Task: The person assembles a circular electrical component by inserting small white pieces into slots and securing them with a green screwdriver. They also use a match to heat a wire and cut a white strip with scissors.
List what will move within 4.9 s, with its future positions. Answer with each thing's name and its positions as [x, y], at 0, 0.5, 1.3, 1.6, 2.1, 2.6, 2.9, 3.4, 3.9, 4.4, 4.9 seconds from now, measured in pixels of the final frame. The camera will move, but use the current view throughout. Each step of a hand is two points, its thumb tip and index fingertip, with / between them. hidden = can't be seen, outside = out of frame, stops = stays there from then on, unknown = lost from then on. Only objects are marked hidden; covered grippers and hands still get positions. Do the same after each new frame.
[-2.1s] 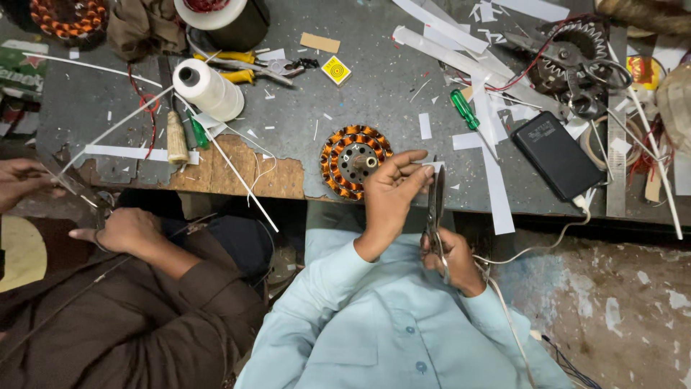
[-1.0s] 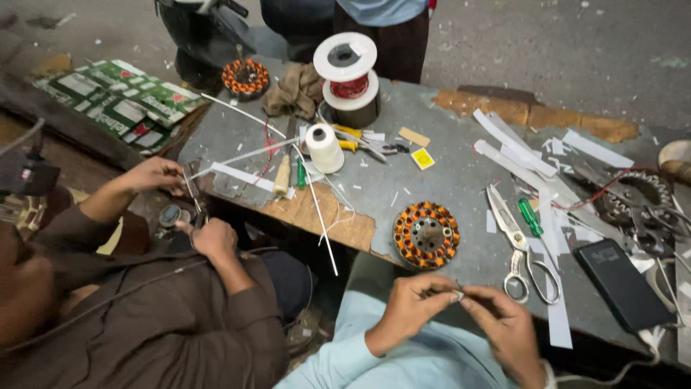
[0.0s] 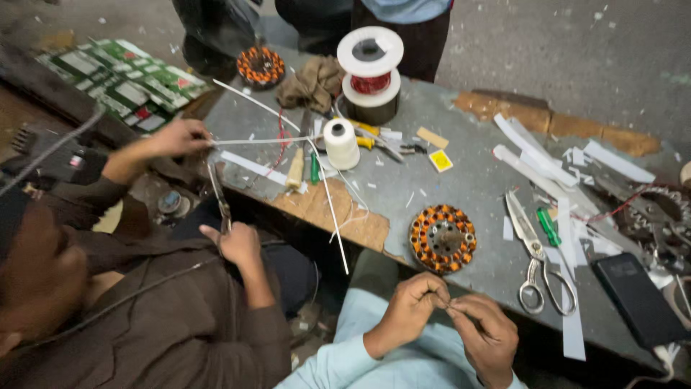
large silver scissors: [534, 252] [534, 252] [534, 252] [534, 252] [534, 252] [534, 252] [534, 252] [522, 276] [499, 350] [433, 376] [516, 290]
round copper-wound stator: [443, 239] [440, 268] [441, 273] [441, 272] [437, 267] stops
left hand: [441, 295]/[444, 297] [436, 318]/[415, 250] [443, 317]/[421, 266] [443, 318]/[423, 263] [426, 291]/[426, 282] [443, 284]/[447, 273] [414, 313]/[420, 289] [370, 335]/[366, 324] [362, 352]/[365, 347] [360, 347]/[365, 345] [384, 288]/[390, 250]
right hand: [453, 311]/[457, 305] [464, 317]/[466, 314] [455, 316]/[457, 310] [456, 324]/[451, 312] [451, 313]/[455, 305] [441, 291]/[446, 285] [427, 344]/[424, 343] [529, 328]/[535, 311] outside outside [517, 324]/[528, 315]

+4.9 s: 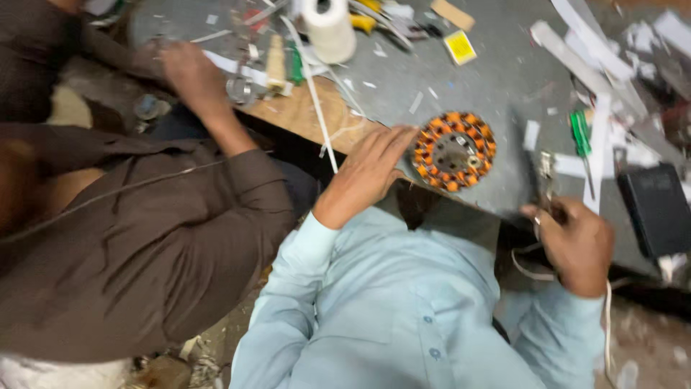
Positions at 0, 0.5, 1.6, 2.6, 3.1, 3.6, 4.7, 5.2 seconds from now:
large silver scissors: [544, 178] [563, 161] stops
round copper-wound stator: [453, 151] [481, 157] [475, 154] [472, 153] [469, 159] [462, 162] [470, 155] [465, 165]
green-handled screwdriver: [583, 149] [583, 149] [546, 187] [536, 191] [612, 178] [598, 185] stops
small white paper piece: [531, 134] hidden hidden hidden hidden hidden hidden [471, 215]
left hand: [399, 172]/[412, 129] [455, 195]/[467, 166] [446, 147]/[454, 137] [440, 147]/[450, 138] [439, 151]/[446, 145] [438, 210]/[439, 205] [472, 184]/[495, 161] [448, 235]/[464, 221]
right hand: [532, 212]/[546, 205] [545, 187]/[552, 180] [533, 186]/[553, 179] [520, 185]/[537, 178] [577, 164]/[595, 163] [450, 219]/[460, 203] [515, 204]/[517, 199] [479, 213]/[485, 211]

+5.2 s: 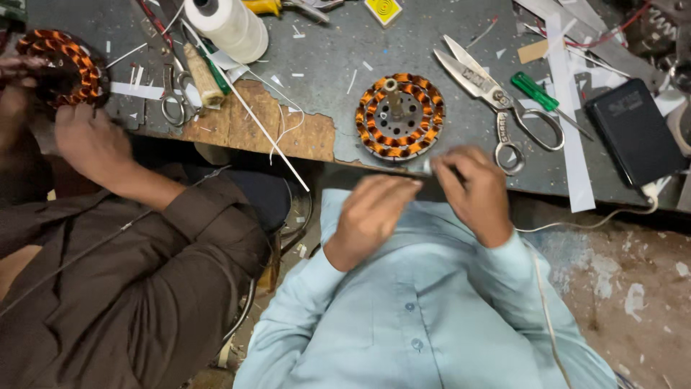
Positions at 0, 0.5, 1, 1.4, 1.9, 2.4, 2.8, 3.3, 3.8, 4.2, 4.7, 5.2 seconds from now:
small white paper piece: [428, 165] [423, 187] [424, 191] [421, 185] [455, 159] [438, 143] [438, 147] [439, 151] [437, 154] hidden hidden hidden
left hand: [403, 199]/[414, 182] [415, 190]/[410, 179] [413, 191]/[417, 182] [416, 190]/[423, 171] [436, 167]/[434, 141] [431, 142]/[432, 131] [433, 146]/[435, 134] [411, 172]/[380, 95] [406, 176]/[381, 102] [402, 173]/[378, 97] [389, 189]/[402, 170] [360, 193]/[365, 173]
right hand: [435, 162]/[441, 157] [432, 192]/[428, 185] [428, 202]/[432, 186] [420, 196]/[426, 188] [465, 165]/[462, 156] [438, 150]/[440, 142] [438, 150]/[462, 120] [443, 155]/[458, 141] [442, 157]/[453, 144] [432, 167]/[432, 159] [413, 236]/[403, 233] [405, 201]/[392, 191]

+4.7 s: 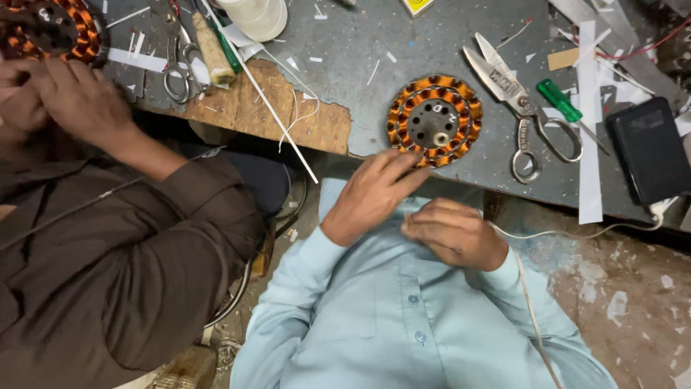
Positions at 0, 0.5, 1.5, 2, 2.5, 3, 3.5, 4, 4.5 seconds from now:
round copper-wound stator: [434, 120] [434, 120] [442, 121] [455, 106] stops
left hand: [405, 187]/[421, 170] [376, 188]/[383, 169] [413, 189]/[416, 185] [383, 183]/[384, 171] [389, 185]/[397, 174] [403, 142]/[404, 134] [412, 131]/[412, 122] [413, 139]/[413, 129] [410, 125]/[415, 115]
right hand: [423, 236]/[414, 232] [418, 201]/[408, 190] [448, 167]/[445, 164] [402, 208]/[390, 202] [417, 172]/[416, 161] [428, 146]/[430, 132] [426, 141]/[426, 120] [421, 127]/[415, 118] [420, 134]/[411, 125]

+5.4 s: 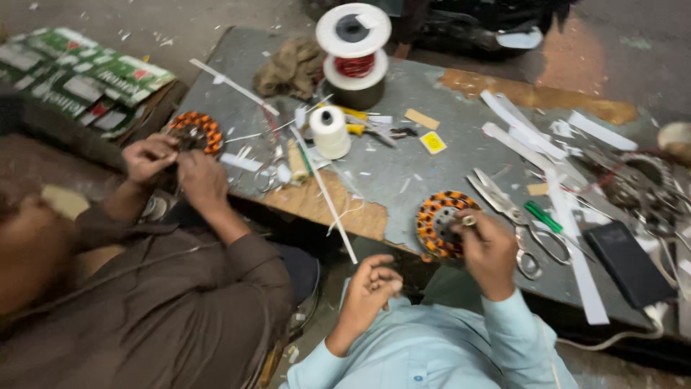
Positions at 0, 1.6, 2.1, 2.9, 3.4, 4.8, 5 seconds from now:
round copper-wound stator: [448, 225] [255, 103] [255, 103] [374, 172] [374, 189] stops
yellow matchbox: [433, 142] [433, 142] [433, 142] [442, 157] [440, 283] [414, 333] [416, 334]
left hand: [397, 284]/[392, 258] [313, 249]/[313, 245] [249, 56]/[239, 44] [371, 143]/[366, 135] [419, 259]/[424, 246] [402, 327]/[412, 316] [415, 326]/[417, 316]
right hand: [461, 223]/[459, 213] [333, 245]/[329, 240] [477, 265]/[474, 258] [437, 165]/[449, 142] [455, 265]/[435, 264] [408, 307]/[401, 323] [410, 308]/[396, 316]

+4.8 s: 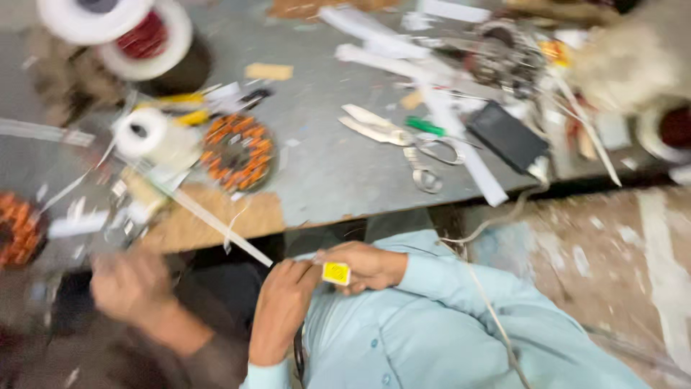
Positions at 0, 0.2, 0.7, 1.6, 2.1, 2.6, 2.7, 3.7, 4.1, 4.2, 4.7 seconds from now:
yellow matchbox: [336, 273] [338, 274] [334, 255] [255, 256] [250, 257] [249, 259] [218, 267] [160, 197] [161, 194] stops
matchstick: hidden hidden [307, 238] [286, 221] [261, 241] [236, 244] [239, 228] [200, 216] [196, 216] [195, 214] [194, 209]
left hand: [315, 283]/[320, 267] [326, 274]/[325, 263] [304, 248]/[298, 243] [274, 270]/[245, 245] [267, 270]/[242, 244] [261, 273]/[232, 250] [236, 269]/[205, 251] [160, 209]/[156, 189] [162, 206]/[155, 187] stops
right hand: [320, 254]/[321, 271] [321, 255]/[314, 268] [324, 234]/[310, 235] [290, 227]/[286, 215] [271, 236]/[265, 232] [256, 241]/[250, 242] [245, 223]/[237, 219] [215, 214]/[206, 209] [211, 221]/[199, 218] stops

